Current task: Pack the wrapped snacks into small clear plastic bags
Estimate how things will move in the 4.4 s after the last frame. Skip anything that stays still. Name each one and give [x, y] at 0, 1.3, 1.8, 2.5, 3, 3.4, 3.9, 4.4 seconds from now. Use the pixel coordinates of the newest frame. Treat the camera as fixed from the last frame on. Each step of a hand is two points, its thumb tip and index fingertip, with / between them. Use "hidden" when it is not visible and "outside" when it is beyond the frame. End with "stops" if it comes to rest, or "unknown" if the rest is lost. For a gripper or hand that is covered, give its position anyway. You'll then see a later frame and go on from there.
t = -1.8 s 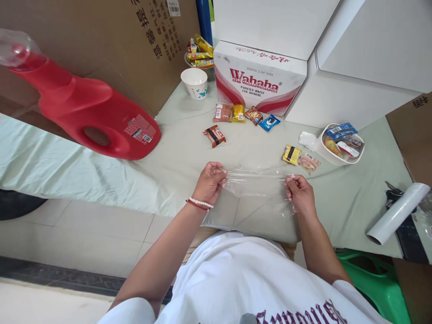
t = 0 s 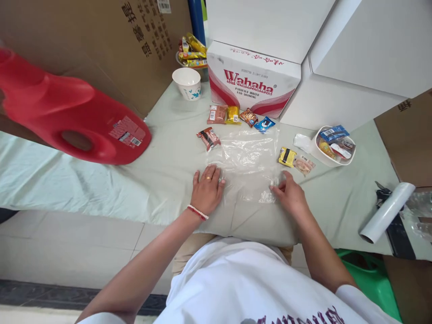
clear plastic film sheet: [248, 166] [250, 192] [250, 192] [250, 192] [245, 175] [243, 168] [253, 169] [259, 173]
blue snack packet: [265, 124] [264, 113] [257, 121] [245, 182] [245, 182] [245, 182] [250, 180] [249, 179]
left hand: [224, 179]/[224, 170] [223, 188]/[226, 173] [223, 188]/[225, 172] [213, 207]/[225, 193] [208, 197]/[212, 197] [208, 159]/[207, 158] [246, 188]/[254, 177] [244, 185]/[252, 176]
right hand: [273, 183]/[282, 170] [265, 122]/[266, 119] [257, 131]/[260, 122] [260, 204]/[257, 189] [275, 203]/[272, 205] [271, 171]/[272, 175] [273, 163]/[274, 166] [247, 154]/[247, 154]

